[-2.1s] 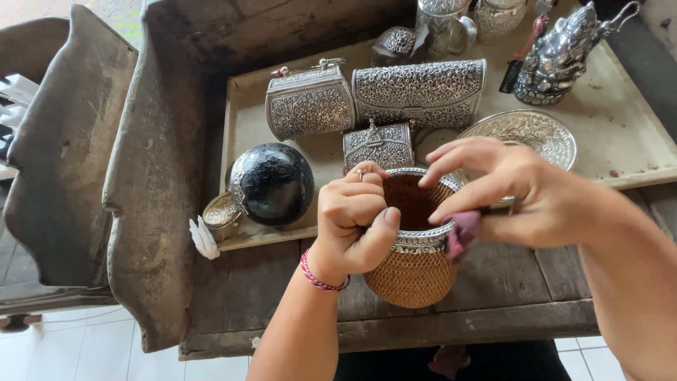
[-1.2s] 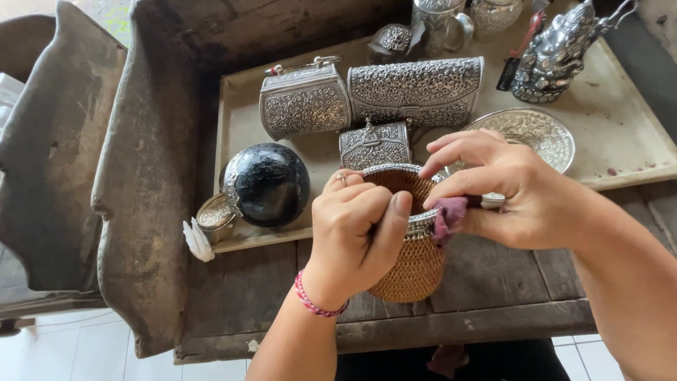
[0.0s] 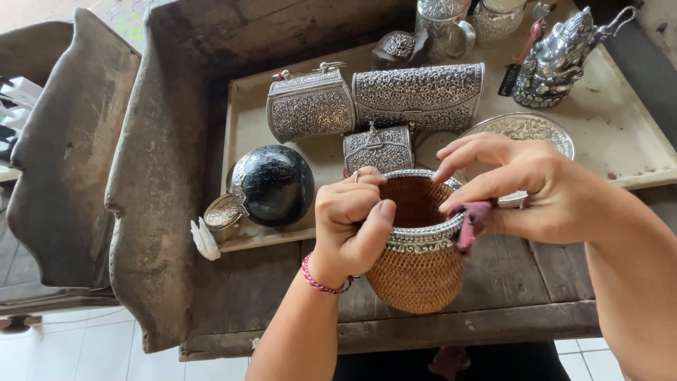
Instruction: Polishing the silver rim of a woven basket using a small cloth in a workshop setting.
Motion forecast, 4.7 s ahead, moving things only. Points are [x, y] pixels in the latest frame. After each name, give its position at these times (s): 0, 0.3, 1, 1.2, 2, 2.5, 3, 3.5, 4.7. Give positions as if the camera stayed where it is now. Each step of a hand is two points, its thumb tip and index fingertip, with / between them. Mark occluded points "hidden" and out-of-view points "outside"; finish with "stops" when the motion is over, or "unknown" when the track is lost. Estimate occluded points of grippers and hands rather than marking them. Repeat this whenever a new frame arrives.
small purple polishing cloth: [472, 222] [428, 240] [463, 230] [473, 212] [457, 221] [457, 223] [454, 216] [433, 227] [449, 221]
left hand: [388, 200]/[360, 234] [401, 204]/[370, 235] [391, 201]/[359, 229] [384, 204]/[358, 229] [404, 208]/[358, 237] [398, 212]/[355, 237] [386, 194]/[383, 214] [409, 205]/[387, 238] [418, 207]/[402, 236]
right hand: [470, 226]/[448, 212] [424, 261]/[427, 244] [461, 239]/[442, 226] [468, 210]/[448, 206] [454, 220]/[433, 210] [455, 227]/[429, 215] [460, 223]/[447, 203] [430, 247]/[425, 224] [436, 251]/[438, 222]

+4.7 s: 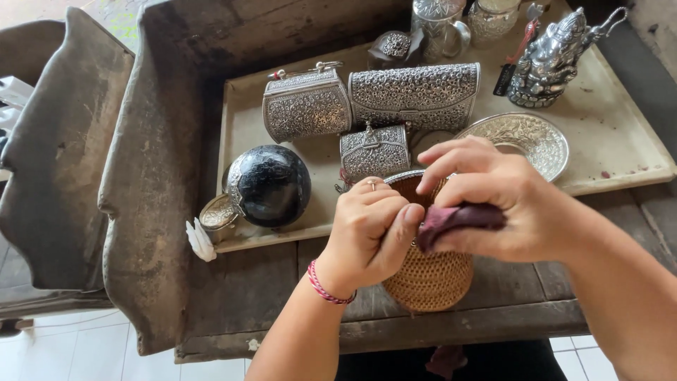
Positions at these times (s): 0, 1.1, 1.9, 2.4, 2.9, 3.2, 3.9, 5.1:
woven basket with silver rim: [423, 246] [425, 246] [427, 245] [418, 242] [410, 245] [405, 246] [403, 235] [405, 236]
small purple polishing cloth: [446, 221] [456, 226] [452, 234] [463, 218] [461, 222] [428, 232] [418, 218] [435, 211]
left hand: [416, 207]/[400, 236] [417, 214]/[382, 242] [414, 218]/[390, 240] [419, 212]/[407, 231] [403, 207]/[366, 233] [403, 207]/[374, 234] [384, 192]/[354, 224] [384, 196]/[360, 226]
right hand: [434, 251]/[436, 222] [448, 251]/[433, 233] [455, 256]/[435, 249] [451, 231]/[445, 221] [458, 235]/[435, 224] [424, 262]/[416, 247] [442, 223]/[406, 196] [448, 222]/[422, 204]

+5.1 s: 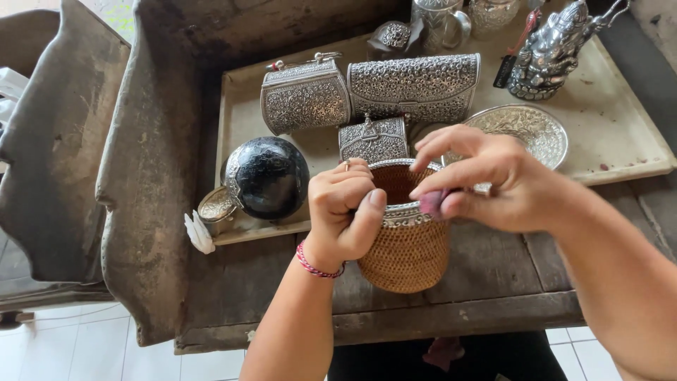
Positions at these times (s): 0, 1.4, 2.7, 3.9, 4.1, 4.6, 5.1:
woven basket with silver rim: [402, 228] [408, 231] [409, 228] [415, 233] [416, 232] [418, 244] [420, 238]
small purple polishing cloth: [432, 203] [437, 209] [424, 200] [434, 204] [466, 188] [477, 218] [459, 225]
left hand: [380, 188]/[357, 218] [390, 187]/[367, 224] [384, 181]/[360, 217] [405, 197]/[374, 229] [398, 196]/[371, 231] [410, 222]/[384, 240] [416, 233]/[376, 247]
right hand: [444, 213]/[419, 197] [443, 220]/[423, 211] [420, 217]/[416, 199] [437, 226]/[427, 212] [462, 193]/[435, 195] [473, 229]/[449, 240] [463, 242]/[453, 234]

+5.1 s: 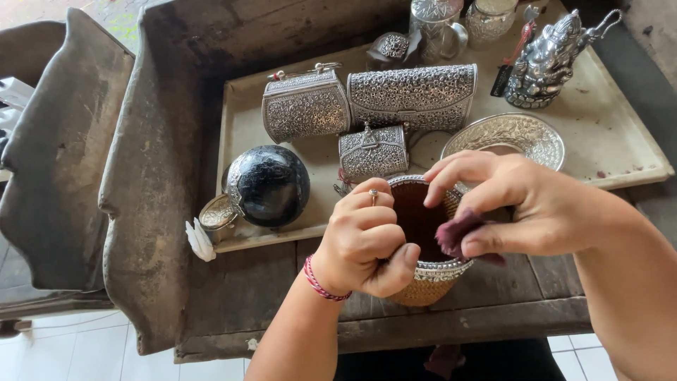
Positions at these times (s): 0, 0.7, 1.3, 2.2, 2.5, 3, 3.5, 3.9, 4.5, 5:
woven basket with silver rim: [419, 248] [424, 246] [418, 241] [422, 234] [423, 234] [422, 235] [428, 235] [434, 236] [428, 237] [424, 239]
small purple polishing cloth: [457, 234] [467, 248] [456, 236] [475, 225] [442, 229] [461, 211] [459, 215] [480, 218] [456, 229] [472, 226]
left hand: [415, 242]/[375, 256] [416, 243]/[377, 256] [443, 259]/[408, 245] [412, 244]/[415, 239] [422, 242]/[416, 236] [416, 227]/[414, 230] [419, 243]/[429, 226] [420, 243]/[431, 234] [431, 242]/[398, 241] [418, 247]/[386, 243]
right hand: [462, 251]/[451, 243] [468, 275]/[454, 265] [450, 272]/[453, 251] [466, 244]/[443, 232] [435, 252]/[438, 239] [448, 232]/[440, 224] [447, 250]/[453, 230] [471, 247]/[450, 219] [450, 258]/[442, 231] [459, 249]/[444, 227]

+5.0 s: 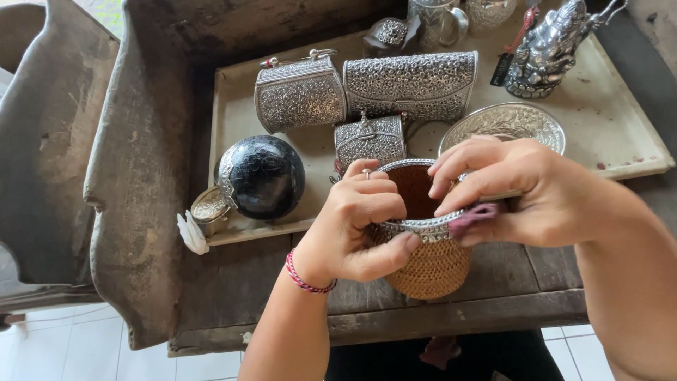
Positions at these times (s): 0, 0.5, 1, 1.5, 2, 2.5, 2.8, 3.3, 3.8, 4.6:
woven basket with silver rim: [423, 232] [421, 223] [413, 227] [419, 228] [419, 229] [422, 230] [425, 227] [424, 227] [420, 227] [410, 225]
small purple polishing cloth: [473, 219] [460, 202] [472, 207] [466, 220] [459, 223] [486, 219] [472, 221] [483, 219] [483, 218] [460, 212]
left hand: [417, 240]/[384, 236] [416, 224]/[390, 224] [421, 234]/[381, 234] [427, 238]/[384, 236] [437, 244]/[394, 238] [429, 243]/[380, 237] [424, 238]/[378, 235] [426, 241]/[383, 235] [415, 238]/[371, 229] [414, 216]/[381, 227]
right hand: [458, 242]/[443, 220] [456, 229]/[444, 204] [461, 236]/[452, 219] [461, 250]/[449, 222] [454, 250]/[452, 228] [475, 245]/[461, 219] [463, 240]/[448, 225] [473, 239]/[448, 221] [475, 236]/[450, 221] [449, 231]/[432, 212]

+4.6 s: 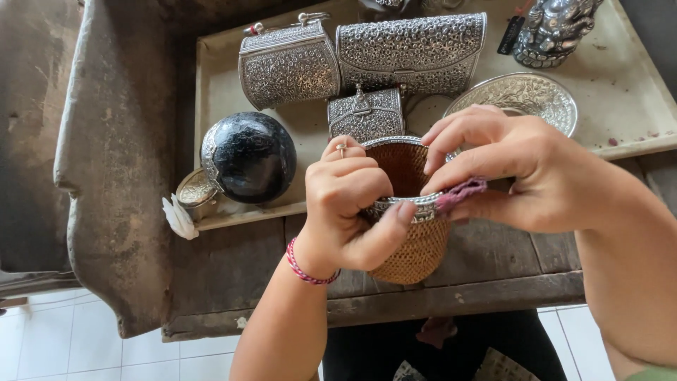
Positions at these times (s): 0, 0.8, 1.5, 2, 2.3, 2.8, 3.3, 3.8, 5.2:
woven basket with silver rim: [406, 212] [413, 218] [418, 220] [411, 217] [408, 216] [413, 216] [415, 215] [414, 215] [429, 216]
small purple polishing cloth: [460, 196] [444, 220] [472, 198] [452, 210] [463, 200] [466, 190] [467, 186] [466, 181] [473, 200]
left hand: [410, 203]/[376, 214] [406, 216]/[373, 215] [399, 212]/[365, 212] [425, 214]/[393, 223] [407, 210]/[371, 219] [403, 209]/[366, 216] [398, 207]/[365, 215] [392, 206]/[363, 212] [406, 217]/[359, 226]
right hand: [448, 217]/[430, 197] [432, 251]/[429, 221] [468, 216]/[443, 201] [446, 242]/[443, 215] [455, 223]/[442, 203] [463, 208]/[453, 173] [463, 205]/[453, 176] [463, 197]/[447, 173] [469, 220]/[446, 192]

